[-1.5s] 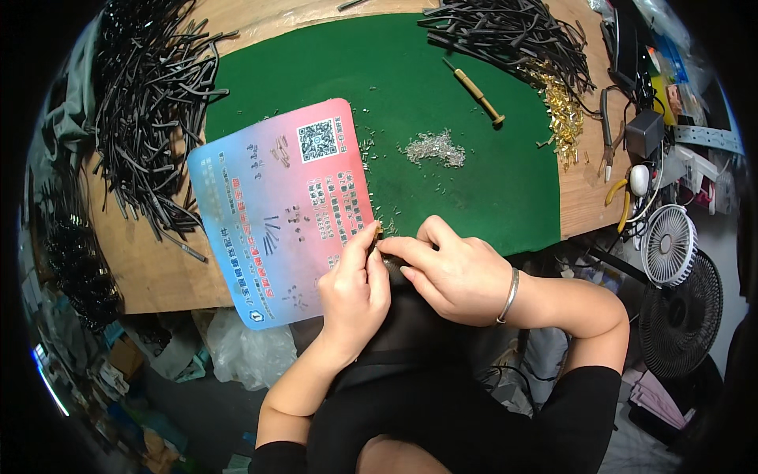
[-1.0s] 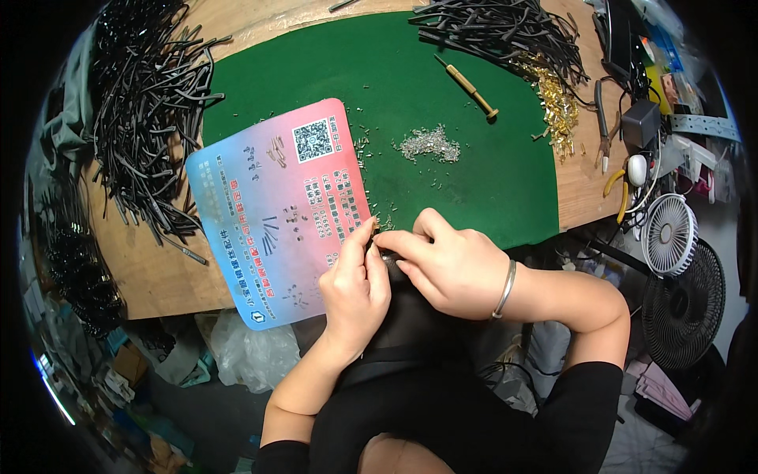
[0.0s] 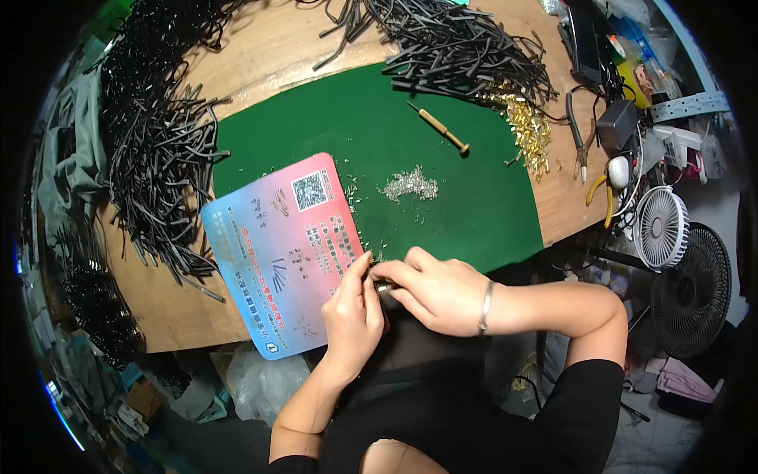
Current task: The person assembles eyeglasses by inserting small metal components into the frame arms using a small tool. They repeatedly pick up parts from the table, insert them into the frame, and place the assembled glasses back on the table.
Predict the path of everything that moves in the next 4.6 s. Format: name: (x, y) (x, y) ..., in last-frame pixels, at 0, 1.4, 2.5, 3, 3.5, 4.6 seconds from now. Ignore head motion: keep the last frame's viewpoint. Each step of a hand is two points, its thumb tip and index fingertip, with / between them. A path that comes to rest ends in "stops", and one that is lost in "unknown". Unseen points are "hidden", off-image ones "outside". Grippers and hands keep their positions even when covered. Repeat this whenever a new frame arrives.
small electric screwdriver with brass tip: hidden (515, 199) (474, 237) (434, 267) (446, 276) (457, 235)
black eyeglass temple arm: hidden (327, 162) hidden (386, 307) (393, 309) (357, 293)
left hand: (361, 273)/(361, 248) (306, 183)/(294, 180) (318, 241)/(324, 218) (396, 303)/(403, 282) (401, 307)/(412, 291) (360, 296)/(363, 267)
right hand: (400, 293)/(385, 268) (502, 203)/(503, 189) (446, 255)/(452, 246) (406, 278)/(411, 269) (409, 294)/(412, 291) (443, 246)/(432, 221)

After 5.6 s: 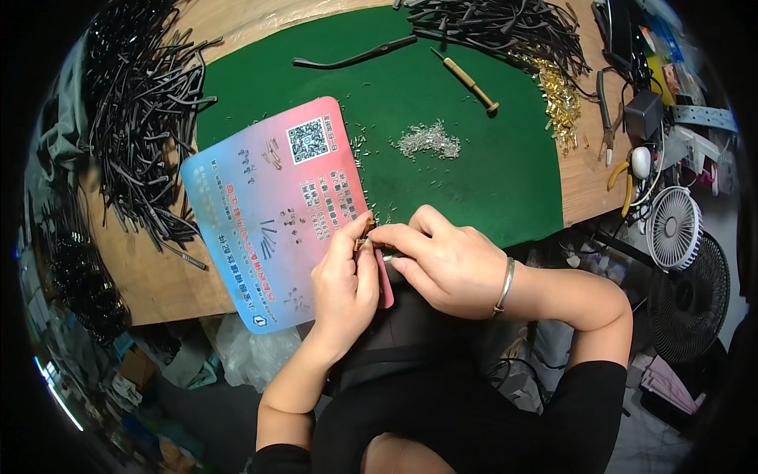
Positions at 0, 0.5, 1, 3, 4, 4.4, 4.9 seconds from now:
small electric screwdriver with brass tip: (439, 242) (419, 264) hidden (419, 96) (416, 282) (427, 266) (441, 246)
black eyeglass front frame: hidden hidden hidden (385, 94) (378, 273) (366, 291) (361, 293)
black eyeglass temple arm: (359, 246) (363, 247) (340, 231) (294, 277) (269, 249) (293, 258) (298, 265)
black eyeglass temple arm: hidden hidden hidden (347, 305) (357, 286) (365, 291) (369, 296)
left hand: (362, 245)/(363, 215) (362, 246)/(367, 212) (353, 236)/(345, 192) (323, 245)/(320, 240) (328, 231)/(327, 225) (331, 231)/(332, 223) (326, 248)/(336, 224)
right hand: (400, 266)/(386, 239) (390, 248)/(375, 242) (426, 252)/(412, 216) (420, 99)/(428, 88) (406, 287)/(408, 269) (407, 275)/(397, 222) (448, 245)/(429, 210)

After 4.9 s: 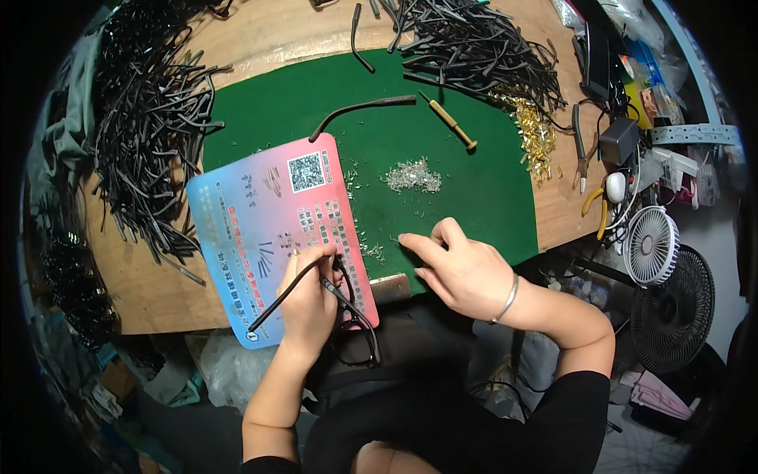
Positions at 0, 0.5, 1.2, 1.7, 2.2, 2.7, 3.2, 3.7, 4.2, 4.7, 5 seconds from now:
small electric screwdriver with brass tip: (425, 271) (438, 251) (398, 261) (390, 255) (401, 251) (411, 247) (422, 243) (432, 246) (425, 248) (415, 278) (401, 293)
black eyeglass front frame: (351, 314) (353, 317) (338, 322) (338, 325) (340, 323) (344, 314) (337, 263) (331, 262) (328, 258) (327, 248) (325, 247)
black eyeglass temple arm: (293, 286) (293, 290) (278, 243) (291, 265) (286, 253) (285, 269) (275, 227) (269, 219) (262, 223) (251, 192) (247, 188)
black eyeglass temple arm: (359, 316) (362, 314) (347, 321) (351, 320) (354, 321) (349, 320) (348, 271) (265, 338) (354, 384) (326, 373) (320, 373)
left hand: (320, 271)/(330, 249) (334, 260)/(336, 252) (336, 259)/(340, 252) (325, 272)/(340, 250) (326, 265)/(338, 248) (336, 258)/(339, 246) (313, 207)/(311, 188) (274, 273)/(278, 255) (365, 329)/(364, 320) (359, 311)/(354, 305) (355, 310)/(349, 307)
right hand: (431, 270)/(415, 238) (427, 269)/(406, 237) (383, 284)/(355, 261) (387, 278)/(364, 257) (386, 274)/(368, 253) (388, 275)/(378, 251) (405, 269)/(389, 231) (421, 263)/(401, 238) (417, 269)/(392, 241) (404, 300)/(378, 282) (395, 315)/(366, 302)

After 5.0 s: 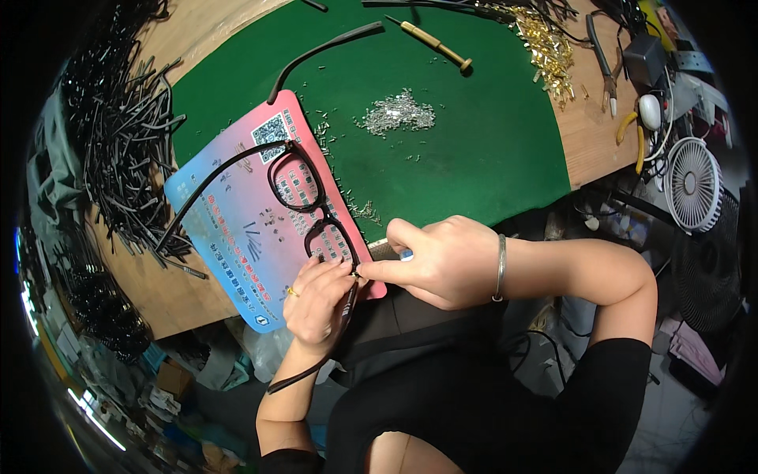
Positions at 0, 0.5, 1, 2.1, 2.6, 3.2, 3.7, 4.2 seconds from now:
small electric screwdriver with brass tip: (407, 255) (397, 251) (391, 245) (412, 226) (481, 171) (560, 80) (432, 224) (442, 241)
black eyeglass front frame: (317, 213) (320, 213) (321, 208) (200, 310) stops
black eyeglass temple arm: (216, 174) (222, 174) (231, 169) (203, 233) stops
black eyeglass temple arm: hidden hidden hidden hidden (120, 270) (230, 272) (393, 266) (396, 263)
left hand: (361, 278)/(351, 277) (359, 276)/(350, 280) (363, 274)/(353, 277) (167, 258)/(163, 250) (117, 257)/(108, 244) (255, 257)/(252, 225) (393, 275)/(401, 248) (397, 271)/(407, 247)
right hand: (404, 280)/(367, 270) (400, 268)/(372, 257) (401, 266)/(374, 255) (401, 241)/(385, 218) (469, 184)/(467, 166) (537, 72)/(550, 75) (389, 241)/(390, 224) (387, 246)/(391, 233)

